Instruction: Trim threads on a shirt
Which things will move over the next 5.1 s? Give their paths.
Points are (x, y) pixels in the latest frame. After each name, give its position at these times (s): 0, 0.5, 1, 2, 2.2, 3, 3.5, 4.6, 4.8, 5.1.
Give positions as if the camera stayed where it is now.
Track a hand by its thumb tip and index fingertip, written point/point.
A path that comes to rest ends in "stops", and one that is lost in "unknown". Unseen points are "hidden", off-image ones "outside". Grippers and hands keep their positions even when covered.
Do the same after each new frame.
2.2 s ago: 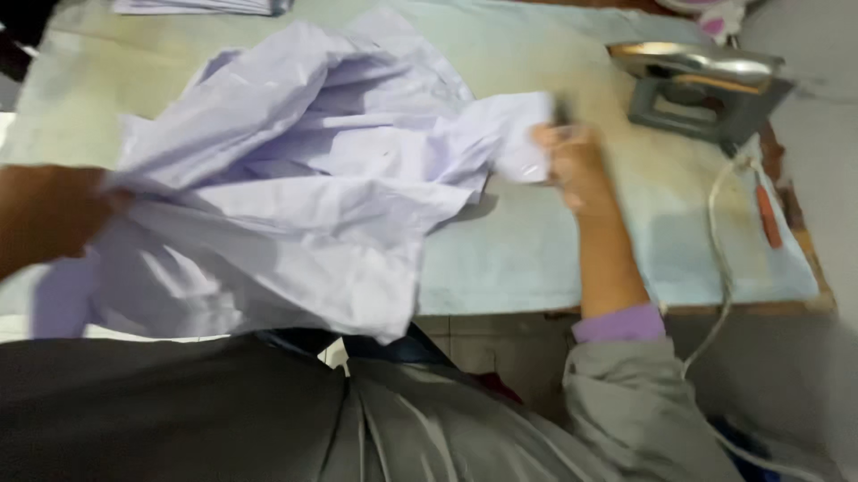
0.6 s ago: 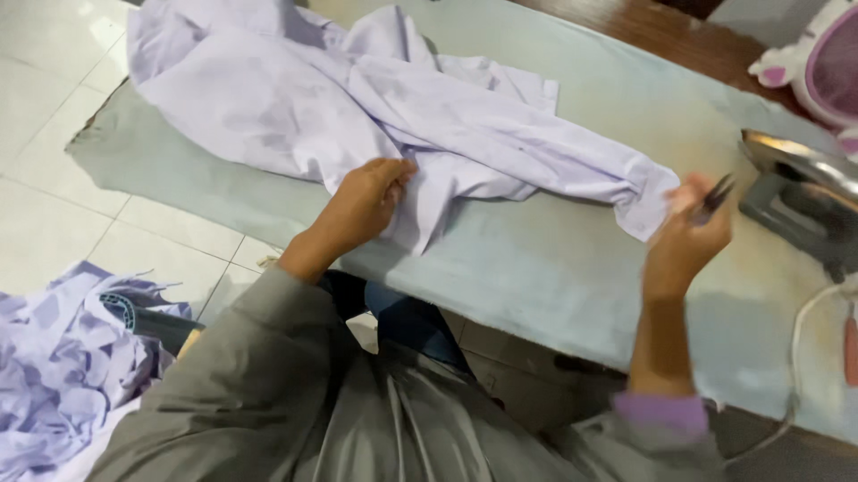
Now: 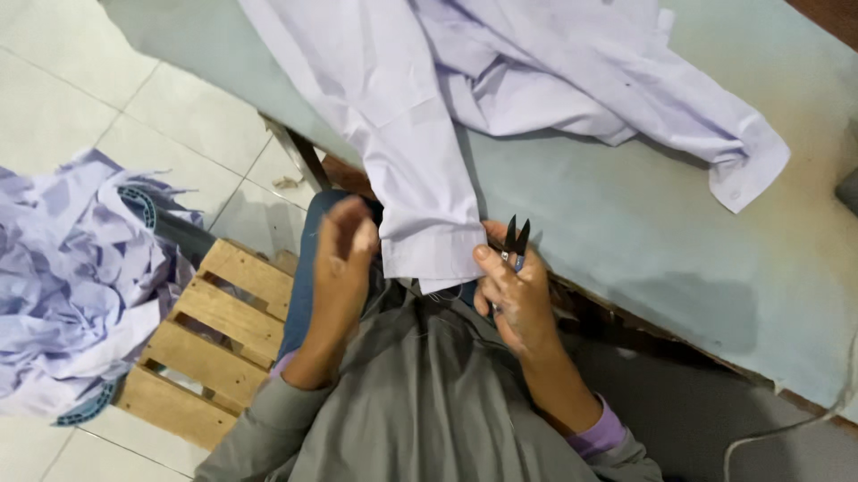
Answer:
lavender long-sleeved shirt: (489, 67) (473, 105) (462, 123) (433, 28) (427, 8) (453, 6) (462, 13) (470, 7) (473, 2) outside
black thread snips: (513, 249) (484, 304) (521, 330) (500, 221) (486, 183) (570, 224) (547, 223) (513, 229) (541, 266) (533, 197)
left hand: (369, 222)/(363, 202) (392, 270)/(392, 269) (376, 279)/(370, 262) (455, 265)/(431, 255) (422, 196)/(425, 209) (477, 167)/(456, 144) (479, 173)/(447, 141) (479, 172)/(454, 148) (467, 158)/(436, 135) (448, 177)/(437, 216)
right hand: (478, 245)/(482, 233) (448, 307)/(444, 302) (487, 343)/(483, 335) (460, 213)/(454, 190) (440, 179)/(443, 120) (517, 227)/(508, 239) (534, 222)/(536, 184) (468, 229)/(482, 243) (483, 263)/(488, 256) (490, 182)/(484, 172)

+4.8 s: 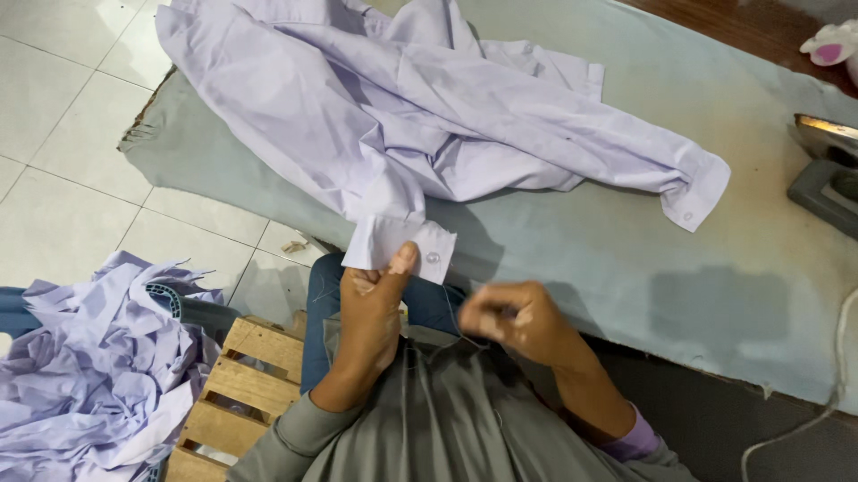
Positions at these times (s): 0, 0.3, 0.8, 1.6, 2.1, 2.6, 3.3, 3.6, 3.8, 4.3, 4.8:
black thread snips: (507, 312) (487, 254) (471, 247) (474, 262) (467, 265) (460, 259) (465, 256) (454, 258) (459, 259) (457, 274) (443, 280)
left hand: (420, 237)/(395, 213) (409, 253)/(408, 286) (409, 264)/(404, 254) (401, 260)/(414, 261) (409, 269)/(421, 269) (418, 270)/(426, 272) (395, 260)/(410, 250) (400, 267)/(412, 260) (404, 271)/(414, 263) (410, 273)/(419, 268) (411, 275)/(418, 264)
right hand: (456, 319)/(459, 311) (447, 247)/(440, 240) (441, 242)/(444, 231) (453, 276)/(459, 257) (445, 267)/(454, 257) (424, 264)/(432, 242) (444, 264)/(449, 249) (434, 264)/(443, 249) (440, 260)/(445, 250) (441, 275)/(449, 262) (426, 282)/(431, 283)

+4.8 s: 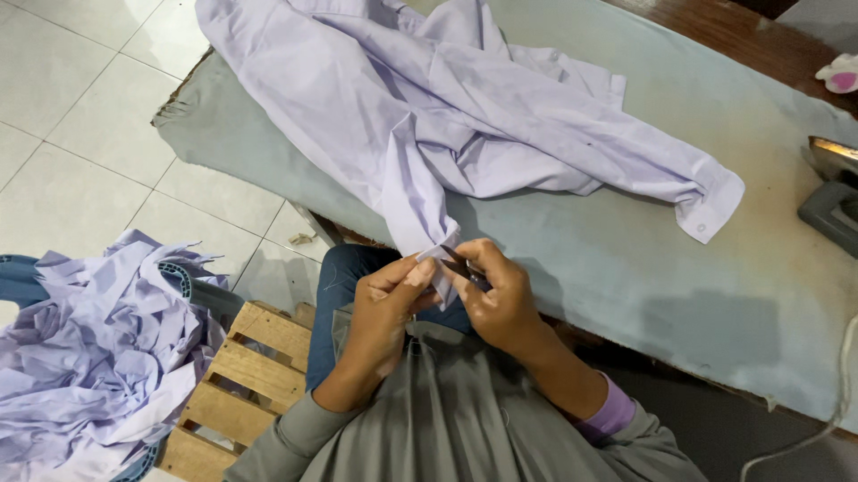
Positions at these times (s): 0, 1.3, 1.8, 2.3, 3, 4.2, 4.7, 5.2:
black thread snips: (465, 269) (492, 241) (498, 219) (483, 240) (476, 259) (449, 263) (438, 268) (441, 276)
left hand: (433, 262)/(438, 254) (409, 257)/(420, 255) (388, 258)/(400, 252) (359, 258)/(371, 255) (440, 263)/(444, 235) (416, 230)/(412, 244) (410, 250)/(411, 252) (413, 257)/(411, 256)
right hand: (448, 270)/(453, 271) (448, 246)/(450, 233) (463, 221)/(465, 219) (459, 253)/(468, 261) (456, 258)/(458, 260) (450, 273)/(438, 268) (423, 271)/(432, 258) (432, 277)/(439, 264)

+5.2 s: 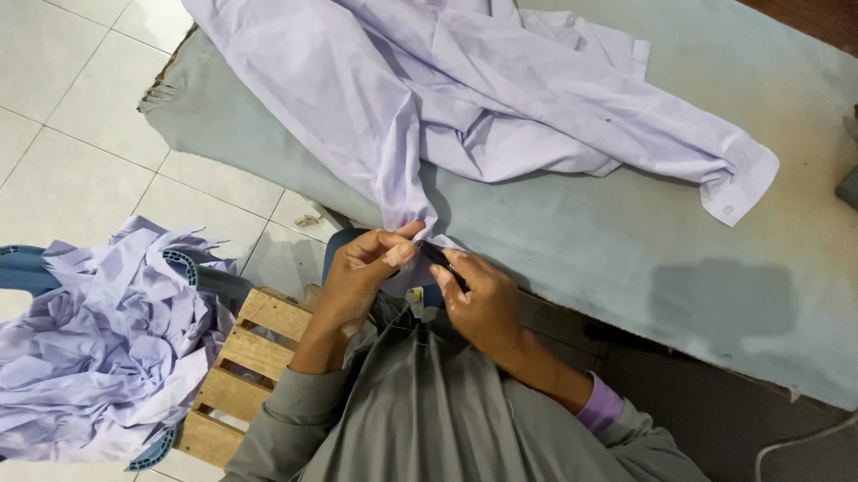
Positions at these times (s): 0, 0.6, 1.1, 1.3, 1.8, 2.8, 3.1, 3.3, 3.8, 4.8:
lavender long-sleeved shirt: (429, 76) (429, 86) (429, 88) (432, 84) (427, 90) (435, 94) (430, 100) (430, 99) stops
black thread snips: (445, 265) (511, 247) (485, 261) (499, 246) (520, 262) (497, 263) (547, 305) (516, 260) (495, 270) (496, 260)
left hand: (415, 248)/(412, 246) (315, 246)/(329, 265) (422, 290)/(385, 242) (411, 291)/(354, 262) (441, 292)/(431, 305) (444, 294)/(436, 312) (441, 294)/(432, 311) (424, 292)/(423, 302) (371, 256)/(386, 265) (436, 285)/(432, 262)
right hand: (435, 267)/(442, 252) (495, 254)/(493, 246) (467, 267)/(469, 265) (471, 255)/(478, 253) (498, 260)/(489, 263) (471, 274)/(473, 276) (506, 316)/(513, 320) (484, 265)/(487, 275) (468, 277)/(475, 266) (469, 266)/(465, 275)

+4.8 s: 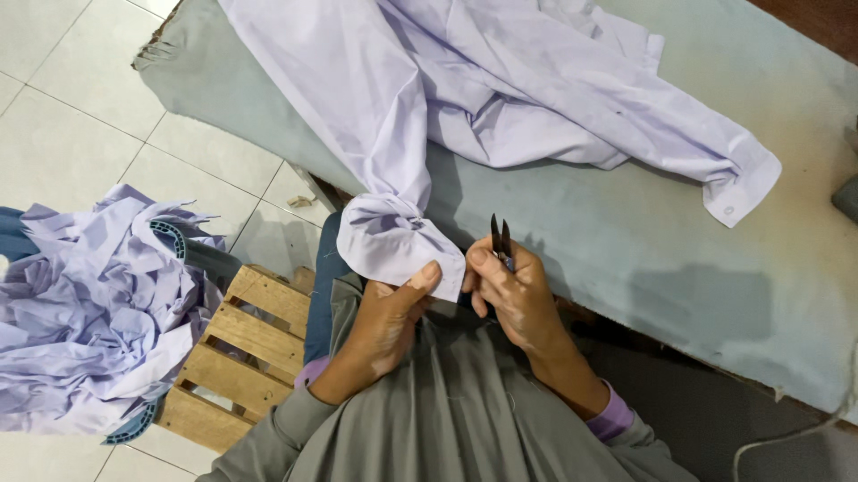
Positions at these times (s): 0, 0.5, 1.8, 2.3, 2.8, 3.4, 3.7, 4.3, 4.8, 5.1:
black thread snips: (501, 245) (484, 257) (461, 281) (462, 244) (473, 248) (494, 233) (486, 225) (483, 232) (473, 231) (472, 234)
left hand: (438, 268)/(434, 246) (420, 254)/(424, 274) (408, 242)/(418, 234) (419, 247)/(427, 243) (409, 244)/(420, 238) (431, 266)/(440, 253) (425, 266)/(432, 252) (381, 243)/(381, 228) (407, 250)/(396, 230) (410, 251)/(395, 232)
right hand: (473, 250)/(469, 259) (449, 258)/(446, 241) (441, 281)/(442, 266) (449, 244)/(453, 236) (458, 252)/(462, 245) (461, 241)/(462, 234) (460, 234)/(461, 231) (454, 248)/(458, 241) (442, 234)/(448, 227) (447, 225)/(443, 233)

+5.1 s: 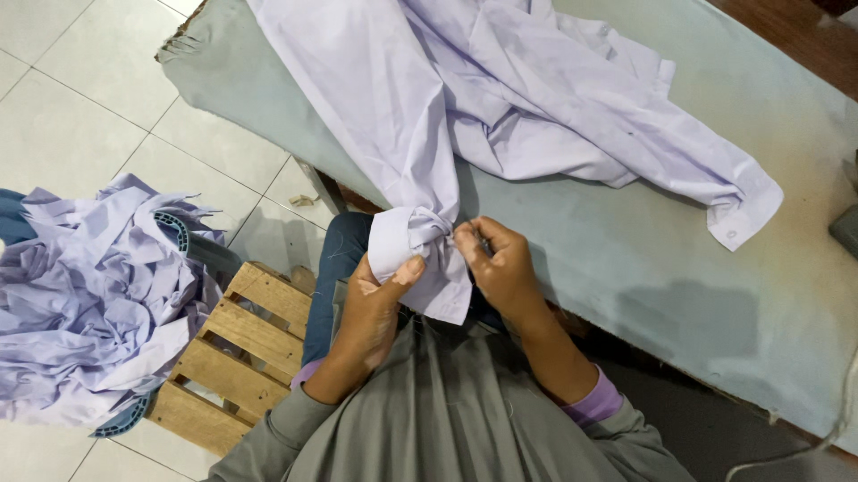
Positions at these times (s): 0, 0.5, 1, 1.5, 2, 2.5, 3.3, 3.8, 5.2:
black thread snips: (484, 244) (509, 245) (494, 265) (468, 283) (463, 269) (506, 261) (516, 242) (520, 253) (514, 269)
left hand: (424, 257)/(408, 238) (417, 260)/(384, 236) (458, 255)/(461, 250) (427, 256)/(428, 260) (429, 260)/(430, 262) (352, 249)/(371, 269) (383, 259)/(401, 254) (444, 294)/(457, 296) (434, 281)/(434, 247)
right hand: (460, 234)/(456, 242) (478, 259)/(475, 262) (469, 264)/(468, 278) (468, 266)/(445, 292) (465, 252)/(442, 277) (511, 240)/(476, 259) (491, 233)/(493, 235) (491, 261)/(497, 244) (474, 255)/(476, 236)

